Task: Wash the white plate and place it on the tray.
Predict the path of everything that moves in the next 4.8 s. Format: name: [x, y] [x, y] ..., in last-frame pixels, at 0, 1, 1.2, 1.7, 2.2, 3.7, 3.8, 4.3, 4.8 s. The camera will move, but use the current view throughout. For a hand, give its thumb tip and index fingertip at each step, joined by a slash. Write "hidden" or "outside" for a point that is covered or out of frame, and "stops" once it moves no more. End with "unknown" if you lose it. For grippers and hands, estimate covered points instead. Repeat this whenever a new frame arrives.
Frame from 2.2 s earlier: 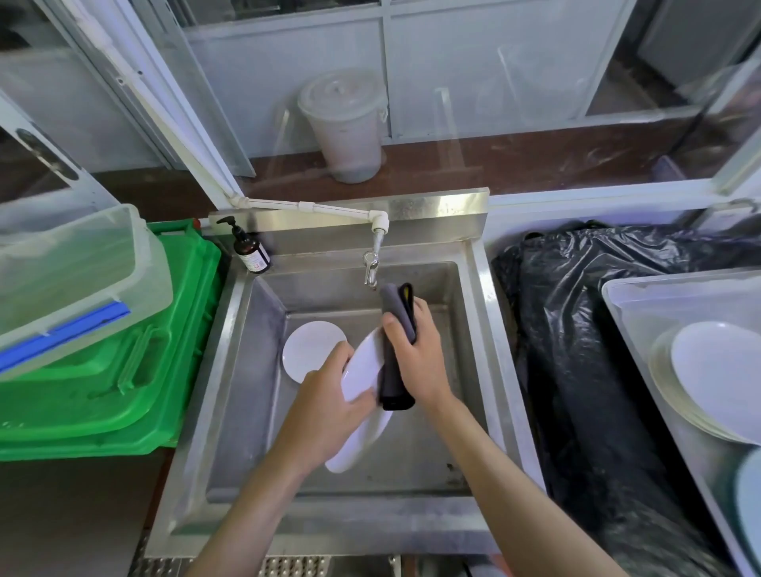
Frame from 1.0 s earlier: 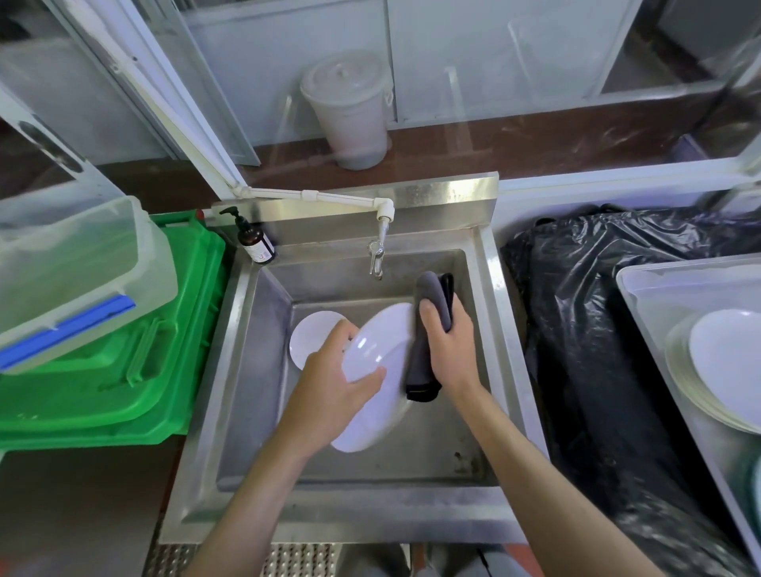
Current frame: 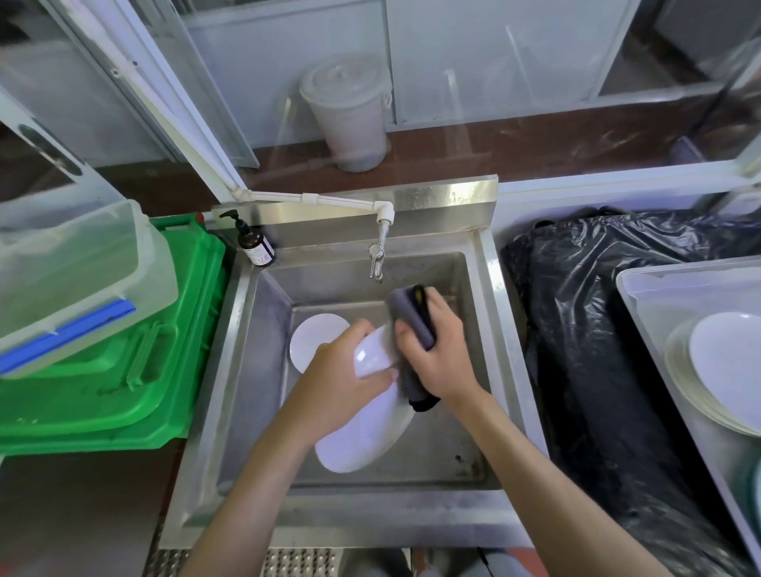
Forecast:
white plate: [366, 399] [351, 331] [372, 341] [363, 359] [382, 333] [369, 377] [373, 375] [371, 372] [351, 351]
dark gray folded cloth: [414, 347] [386, 383] [382, 361] [381, 366] [407, 382] [408, 325] [379, 325] [386, 319] [357, 390]
left hand: [393, 369]/[378, 348] [337, 309]/[347, 320] [357, 323]/[373, 330] [351, 332]/[361, 331] [397, 348]/[409, 343] [312, 333]/[330, 342] [323, 326]/[337, 347] [322, 313]/[337, 335] [290, 314]/[305, 321]
right hand: [403, 321]/[407, 324] [383, 350]/[386, 343] [370, 323]/[372, 316] [372, 332]/[373, 323] [396, 296]/[377, 325] [398, 325]/[399, 298] [391, 344]/[373, 317] [411, 339]/[383, 326] [371, 414]/[346, 371]

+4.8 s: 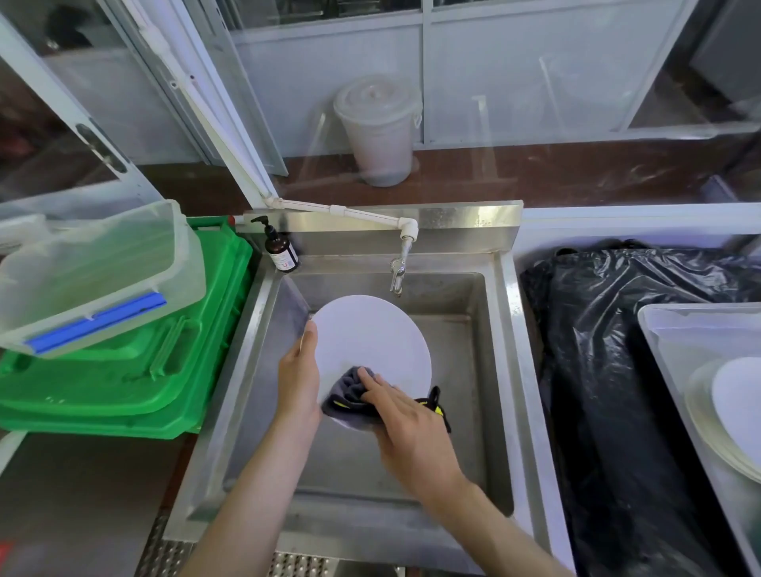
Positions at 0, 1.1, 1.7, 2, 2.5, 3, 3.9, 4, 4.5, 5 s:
white plate: [369, 362] [350, 412] [354, 402] [426, 393] [628, 400] outside outside outside outside outside
dark gray folded cloth: [371, 401] [301, 423] [443, 439] [547, 454] [740, 471] outside outside outside [736, 441] [460, 396]
left hand: [313, 320]/[326, 328] [293, 378]/[311, 394] [299, 358]/[313, 364] [372, 344]/[389, 356] [578, 347]/[595, 358] [734, 378]/[736, 364] [744, 377]/[720, 356] [753, 379]/[725, 358] [593, 359]/[607, 360] [375, 382]/[383, 383]
right hand: [384, 426]/[363, 381] [270, 440]/[279, 406] [458, 451]/[429, 423] [552, 431]/[551, 414] [751, 453]/[739, 443] outside outside outside [740, 426]/[754, 421] [459, 381]/[464, 382]

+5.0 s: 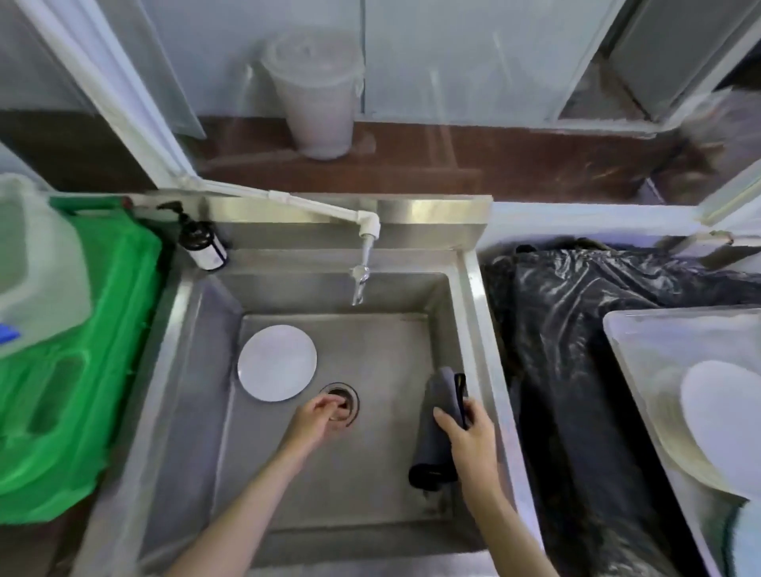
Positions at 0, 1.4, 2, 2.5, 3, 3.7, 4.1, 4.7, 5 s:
white plate: [277, 363] [277, 368] [287, 358] [319, 350] [313, 370] [315, 378] [313, 414] [349, 457] [352, 460]
dark gray folded cloth: [438, 429] [356, 414] [371, 443] [393, 478] [396, 483] [402, 480] [400, 468] [299, 483] [304, 482]
left hand: [332, 410]/[343, 411] [264, 398]/[263, 395] [252, 387]/[253, 375] [273, 350]/[278, 352] [273, 356]/[272, 358] [264, 371]/[279, 370] [267, 379]/[284, 389] [282, 428]/[307, 409] [261, 415]/[313, 408]
right hand: [436, 412]/[441, 412] [352, 403]/[357, 398] [368, 427]/[377, 424] [392, 462]/[401, 468] [397, 465]/[407, 469] [403, 462]/[411, 462] [404, 447]/[414, 459] [285, 423]/[289, 446] [298, 415]/[303, 441]

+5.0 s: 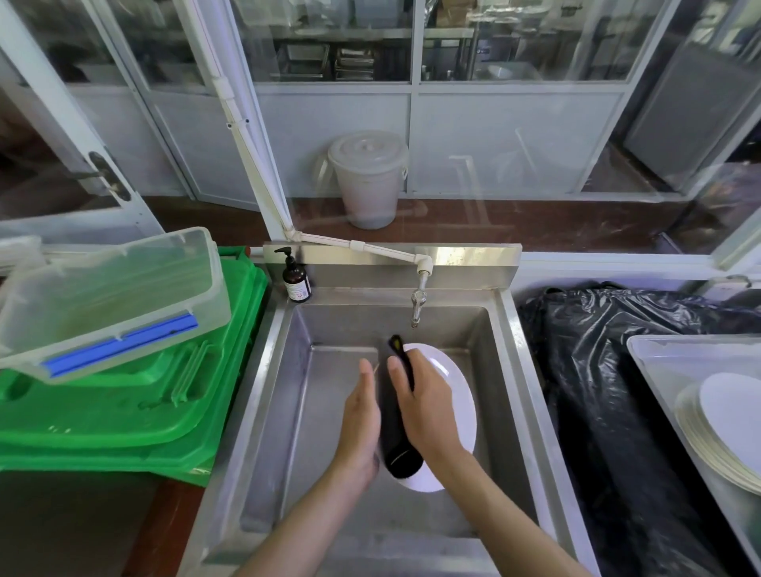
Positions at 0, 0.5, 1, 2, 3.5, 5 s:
white plate: [424, 416] [430, 396] [412, 376] [416, 403] [409, 392] [384, 391]
dark gray folded cloth: [398, 408] [398, 407] [400, 422] [450, 390] [427, 377] [442, 449]
left hand: [371, 360]/[401, 366] [361, 339]/[401, 350] [351, 327]/[384, 345] [365, 350]/[386, 364] [362, 334]/[380, 361] [363, 371]/[351, 356]
right hand: [395, 362]/[397, 381] [379, 365]/[396, 376] [378, 386]/[398, 394] [431, 365]/[444, 362] [416, 341]/[430, 350] [422, 396]/[430, 400]

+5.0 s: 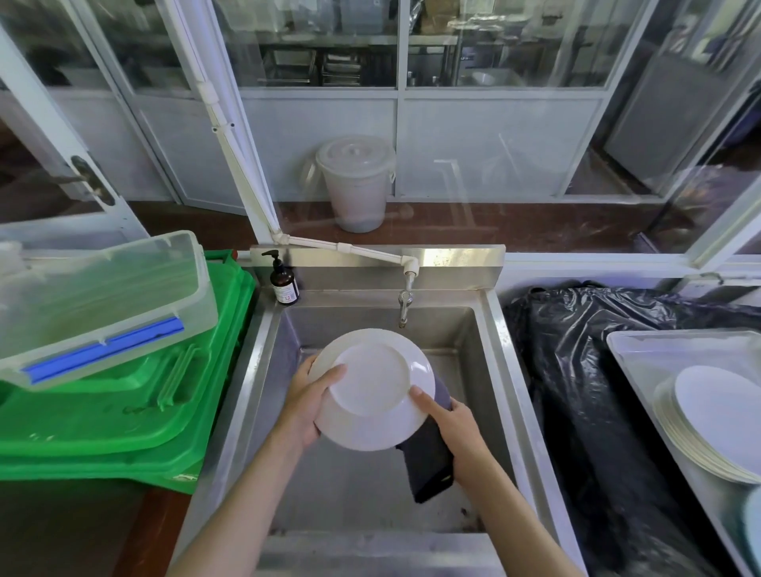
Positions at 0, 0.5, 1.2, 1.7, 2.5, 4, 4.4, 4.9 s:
white plate: [371, 389] [376, 421] [383, 431] [392, 409] [394, 432] [394, 433] [370, 403] [361, 388]
dark gray folded cloth: [428, 445] [407, 385] [410, 379] [442, 371] [431, 384] [434, 385] [434, 395] [379, 407]
left hand: [350, 369]/[338, 356] [402, 402]/[398, 367] [415, 401]/[408, 360] [395, 402]/[384, 372] [413, 413]/[400, 386] [410, 406]/[396, 389] [347, 349]/[348, 367] [323, 356]/[343, 363]
right hand: [408, 393]/[416, 398] [392, 350]/[412, 362] [399, 345]/[422, 362] [443, 322]/[434, 327] [417, 347]/[425, 357] [419, 346]/[428, 360] [430, 363]/[434, 377] [369, 413]/[378, 386]

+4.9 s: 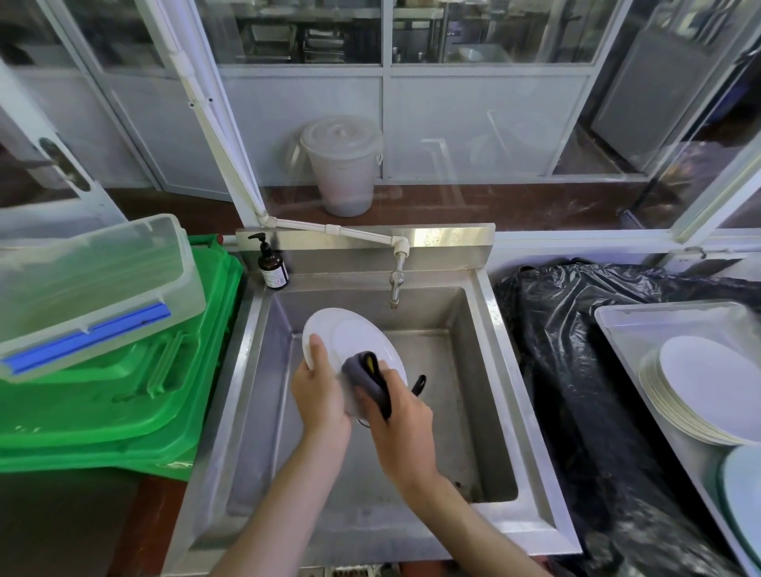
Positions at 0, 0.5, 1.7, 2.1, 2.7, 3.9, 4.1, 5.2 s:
white plate: [354, 366] [347, 371] [353, 379] [359, 385] [360, 362] [474, 365] [521, 358] [726, 386]
dark gray folded cloth: [373, 384] [371, 380] [413, 404] [437, 342] [386, 387] [514, 415] [620, 422] outside
left hand: [315, 336]/[336, 343] [321, 339]/[338, 372] [302, 340]/[318, 348] [311, 335]/[325, 344] [310, 320]/[324, 329] [440, 321]/[446, 333] [483, 312]/[488, 325] [698, 351]/[687, 342]
right hand: [363, 390]/[372, 364] [368, 367]/[373, 353] [391, 361]/[409, 372] [424, 330]/[440, 339] [374, 404]/[371, 366] [522, 421]/[506, 402] [625, 401]/[620, 392] outside

